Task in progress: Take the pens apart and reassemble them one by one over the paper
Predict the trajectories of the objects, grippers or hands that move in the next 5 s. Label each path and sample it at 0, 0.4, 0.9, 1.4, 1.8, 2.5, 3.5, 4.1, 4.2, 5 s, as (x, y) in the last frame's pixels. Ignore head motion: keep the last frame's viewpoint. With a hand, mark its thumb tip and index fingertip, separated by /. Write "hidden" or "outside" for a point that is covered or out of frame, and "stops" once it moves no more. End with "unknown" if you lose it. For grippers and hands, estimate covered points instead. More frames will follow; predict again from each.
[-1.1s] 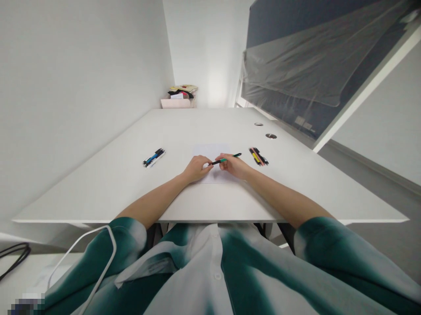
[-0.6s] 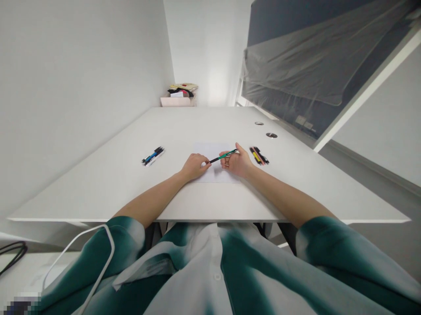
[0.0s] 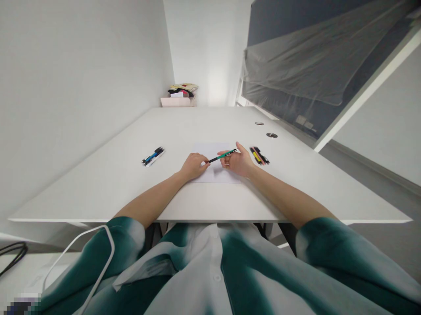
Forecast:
green and black pen: (222, 157) (217, 163) (216, 164) (215, 165) (214, 164) (242, 151) (253, 152) (252, 153) (252, 153) (254, 156)
left hand: (209, 164)/(208, 164) (204, 162)/(204, 162) (205, 163)/(206, 162) (205, 163)/(206, 162) (203, 162)/(205, 161) (202, 160)/(202, 151) (202, 161)/(202, 154) (202, 161)/(203, 155) (202, 162)/(202, 154) (199, 161)/(197, 154)
right hand: (234, 141)/(222, 155) (222, 165)/(220, 165) (219, 169)/(216, 166) (220, 169)/(216, 168) (220, 170)/(216, 170) (241, 157)/(242, 157) (254, 158)/(252, 156) (254, 158)/(253, 156) (253, 157)/(253, 155) (229, 156)/(233, 150)

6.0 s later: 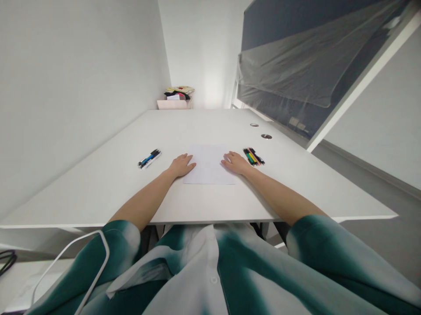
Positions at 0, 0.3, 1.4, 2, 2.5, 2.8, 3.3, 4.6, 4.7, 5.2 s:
white pen (barrel): (153, 161) (153, 161) (153, 161) (153, 161) (166, 159) (174, 157) (186, 155) (208, 157) stops
left hand: (195, 164)/(192, 157) (195, 164)/(193, 158) (194, 164)/(191, 158) (169, 158)/(165, 154) (156, 157)/(154, 155) (158, 156)/(155, 154) (184, 148)/(184, 146) (196, 158)/(194, 157) stops

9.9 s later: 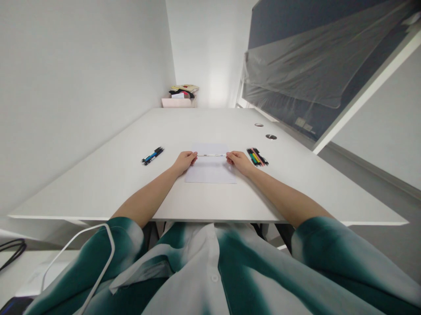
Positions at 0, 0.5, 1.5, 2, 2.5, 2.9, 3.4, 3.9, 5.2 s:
left hand: (198, 152)/(196, 160) (198, 153)/(196, 160) (203, 160)/(203, 159) (204, 156)/(199, 165) (204, 156)/(203, 161) (205, 160)/(205, 163) (206, 163)/(207, 161) (207, 160)/(207, 159) (203, 157)/(204, 159)
right hand: (225, 153)/(227, 160) (225, 153)/(228, 160) (221, 160)/(219, 161) (220, 162)/(219, 161) (218, 162)/(215, 163) (220, 164)/(217, 162) stops

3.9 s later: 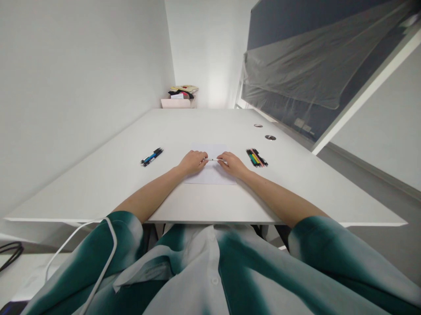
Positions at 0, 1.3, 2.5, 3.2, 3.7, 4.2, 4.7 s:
white pen front section: hidden (204, 160) (201, 161) (200, 161) (200, 162) (197, 161) (195, 162)
left hand: (207, 161)/(206, 160) (202, 158)/(204, 160) (201, 162)/(202, 162) (208, 166)/(205, 165) (196, 162)/(201, 161) (197, 162)/(202, 158) (189, 157)/(191, 157)
right hand: (218, 161)/(215, 161) (220, 163)/(217, 160) (224, 162)/(217, 159) (215, 166)/(213, 166) (220, 167)/(218, 167) (224, 162)/(221, 162) (230, 160)/(227, 160)

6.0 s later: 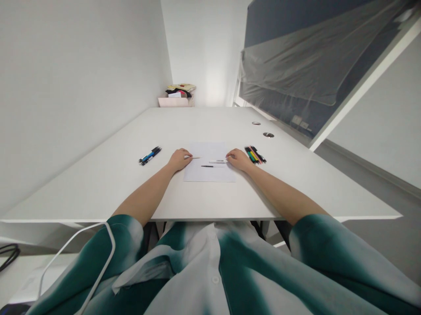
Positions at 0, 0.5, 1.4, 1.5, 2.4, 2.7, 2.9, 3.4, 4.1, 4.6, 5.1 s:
white pen front section: (192, 156) (193, 156) (195, 157) (195, 158) (201, 160) (201, 159) (201, 159) (203, 161) (199, 158) stops
black ink cartridge: (207, 166) (208, 166) (212, 160) (212, 160) (211, 161) (211, 159) (211, 159) (211, 161) (206, 157) stops
left hand: (191, 158)/(192, 157) (192, 158)/(194, 157) (195, 159)/(197, 158) (196, 159)/(198, 159) (203, 162)/(204, 161) (202, 161)/(204, 160) (202, 161)/(204, 159) (204, 162)/(207, 161) (200, 160)/(202, 158) stops
right hand: (228, 157)/(225, 157) (215, 165)/(214, 166) (219, 161)/(218, 162) (219, 161)/(218, 162) (217, 159)/(216, 160) (217, 161)/(215, 160) (219, 161)/(216, 161) (216, 162)/(213, 163) (220, 162)/(217, 159) (225, 159)/(222, 159) (224, 158)/(221, 158)

